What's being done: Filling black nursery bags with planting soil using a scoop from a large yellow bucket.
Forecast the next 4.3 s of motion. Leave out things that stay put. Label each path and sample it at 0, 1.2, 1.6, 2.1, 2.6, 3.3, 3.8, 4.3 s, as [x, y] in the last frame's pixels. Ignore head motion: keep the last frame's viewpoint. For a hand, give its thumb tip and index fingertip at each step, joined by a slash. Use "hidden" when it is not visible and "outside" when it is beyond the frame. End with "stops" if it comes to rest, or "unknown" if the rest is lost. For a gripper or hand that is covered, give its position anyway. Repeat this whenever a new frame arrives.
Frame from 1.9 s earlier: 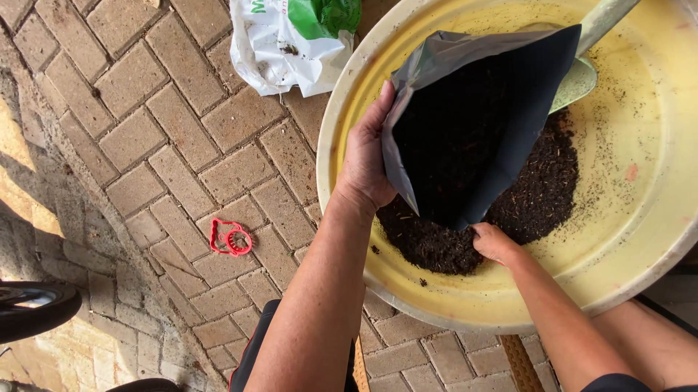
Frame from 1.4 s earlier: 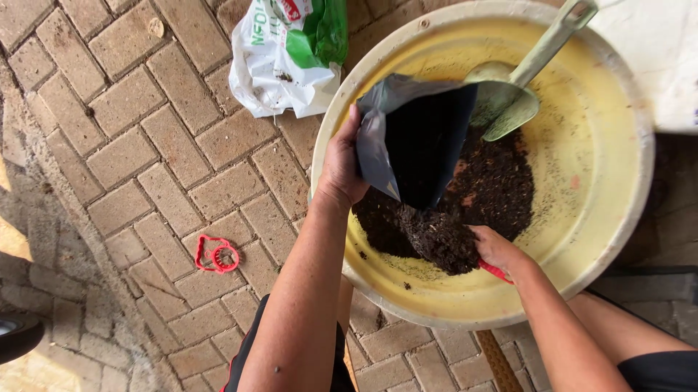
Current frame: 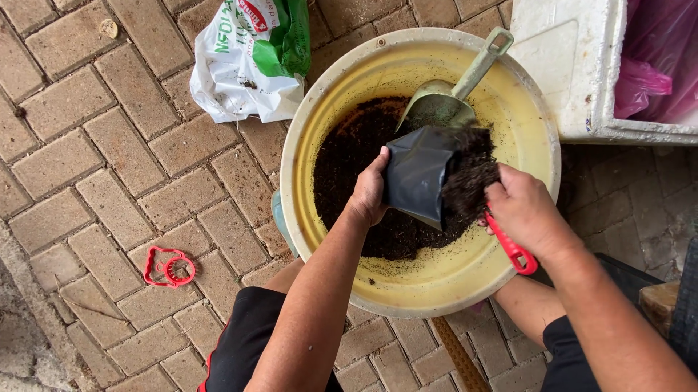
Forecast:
black nursery bag: [425, 176] [407, 170] [409, 167] [419, 183] [425, 192] [435, 202] [444, 203] [454, 207]
red-handled trowel: [496, 223] [461, 255] [430, 257] [425, 284] stops
left hand: [382, 146]/[405, 158] [373, 144]/[402, 154] [374, 147]/[400, 152] [365, 162]/[397, 152] [369, 169]/[400, 165] [370, 187]/[413, 177] [372, 182]/[416, 174] [386, 180]/[429, 174]
right hand: [489, 182]/[479, 183] [457, 233]/[459, 238] [433, 241]/[444, 235] [461, 236]/[471, 247] [464, 247]/[468, 253] [508, 263]/[500, 265] [516, 223]/[508, 225] [530, 214]/[518, 214]

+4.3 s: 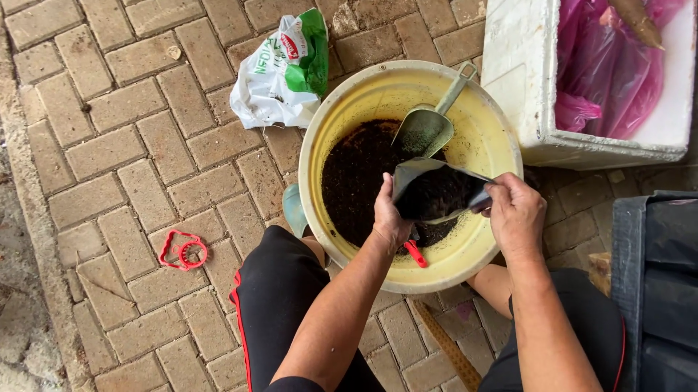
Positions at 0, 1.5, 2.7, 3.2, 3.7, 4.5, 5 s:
black nursery bag: [438, 192] [443, 199] [395, 143] [395, 145] [379, 154] [383, 183] [393, 194]
red-handled trowel: [413, 248] [413, 248] [364, 260] hidden hidden [493, 253] [452, 226]
left hand: [387, 174]/[418, 174] [397, 167]/[428, 178] [328, 126]/[363, 123] [328, 126]/[357, 127] [315, 138]/[350, 139] [333, 167]/[354, 170] [350, 174]/[374, 177]
right hand: [491, 186]/[483, 190] [461, 152]/[459, 155] [367, 237]/[371, 241] [366, 234]/[368, 240] [367, 235]/[369, 245] [491, 239]/[480, 239] [450, 211]/[451, 227]

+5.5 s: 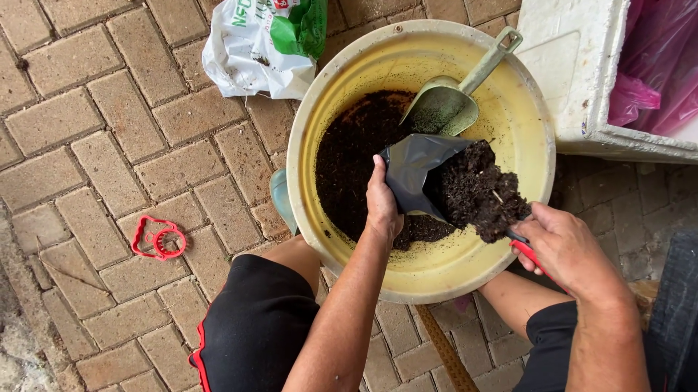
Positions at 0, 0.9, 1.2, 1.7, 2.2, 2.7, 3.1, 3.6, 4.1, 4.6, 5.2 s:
black nursery bag: [428, 176] [423, 167] [432, 177] [421, 196] [479, 236] [457, 191] outside outside outside outside outside
red-handled trowel: [515, 236] [473, 241] [427, 252] [445, 269] stops
left hand: [373, 157]/[402, 157] [375, 157]/[401, 157] [381, 164]/[408, 162] [373, 180]/[402, 173] [399, 207]/[442, 194] [420, 186]/[472, 157] outside outside outside outside outside
right hand: [516, 222]/[517, 241] [475, 233]/[479, 223] [424, 234]/[425, 243] [478, 223]/[461, 231] [550, 261]/[530, 251] [614, 232]/[582, 210] outside outside outside outside outside

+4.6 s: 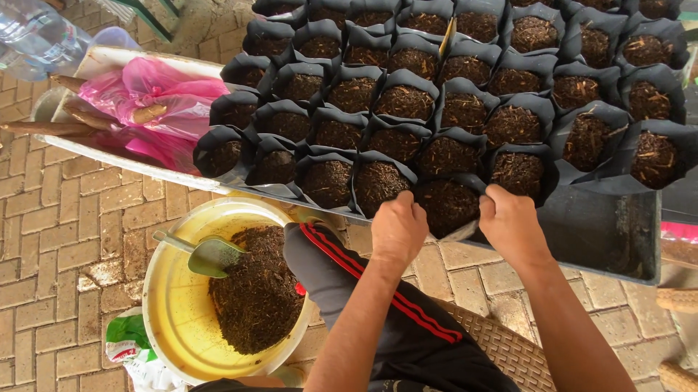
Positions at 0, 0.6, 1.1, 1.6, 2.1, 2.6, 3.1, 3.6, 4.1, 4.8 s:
black nursery bag: [448, 207] [440, 203] [443, 203] [442, 205] [438, 207] [438, 201] [444, 199] [430, 197] [424, 190] [428, 194]
left hand: [416, 205]/[410, 213] [412, 208]/[406, 220] [413, 187]/[407, 189] [406, 187]/[403, 191] [405, 188]/[401, 195] [400, 201]/[395, 207] [408, 191]/[402, 190] [383, 186]/[380, 194] [378, 173]/[373, 170] [389, 180]/[382, 186]
right hand: [482, 201]/[488, 211] [473, 206]/[478, 209] [439, 247]/[458, 212] [441, 236]/[452, 220] [424, 245]/[457, 206] [424, 238]/[466, 185] [447, 242]/[469, 191] [459, 194]/[467, 206] [458, 188]/[468, 202] [451, 186]/[457, 192]

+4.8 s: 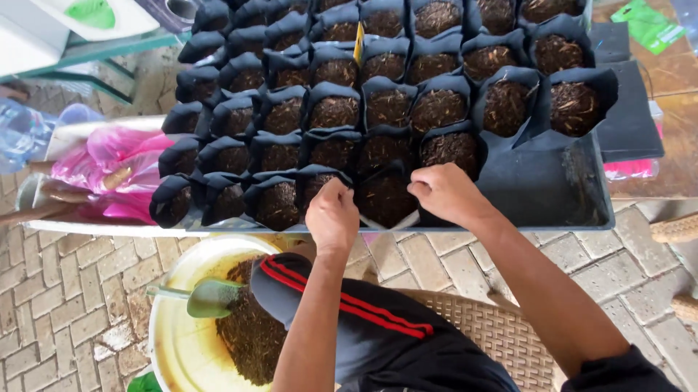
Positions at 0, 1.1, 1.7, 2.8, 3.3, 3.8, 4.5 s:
black nursery bag: [449, 152] [449, 152] [449, 152] [449, 152] [451, 143] [460, 148] [467, 148]
left hand: [349, 194]/[343, 202] [388, 245]/[385, 238] [389, 203]/[365, 203] [336, 215]/[329, 211] [252, 249]/[252, 247] [438, 192]/[437, 170] [435, 182]/[438, 174]
right hand: [410, 185]/[418, 189] [421, 228]/[423, 198] [425, 201]/[434, 184] [460, 209]/[494, 168] [451, 183]/[468, 143] [445, 201]/[474, 146] [448, 188]/[472, 162]

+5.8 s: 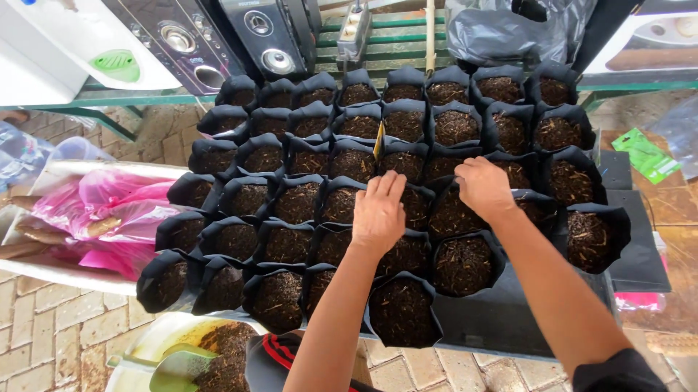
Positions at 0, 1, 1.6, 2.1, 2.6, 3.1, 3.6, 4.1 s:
black nursery bag: [402, 311] [402, 311] [388, 302] [388, 307] [394, 309] [403, 303] [416, 314] [421, 313]
left hand: [402, 209]/[403, 181] [370, 257]/[380, 250] [369, 262]/[369, 259] [370, 257]/[373, 258] [387, 227]/[391, 226] [387, 227]/[392, 223] [415, 262]/[411, 258] [417, 254]/[408, 251]
right hand: [460, 183]/[460, 181] [467, 300]/[469, 297] [409, 324]/[424, 279] [400, 321]/[423, 278] [403, 328]/[425, 279] [409, 324]/[429, 277] [414, 324]/[437, 283] [456, 223]/[456, 224]

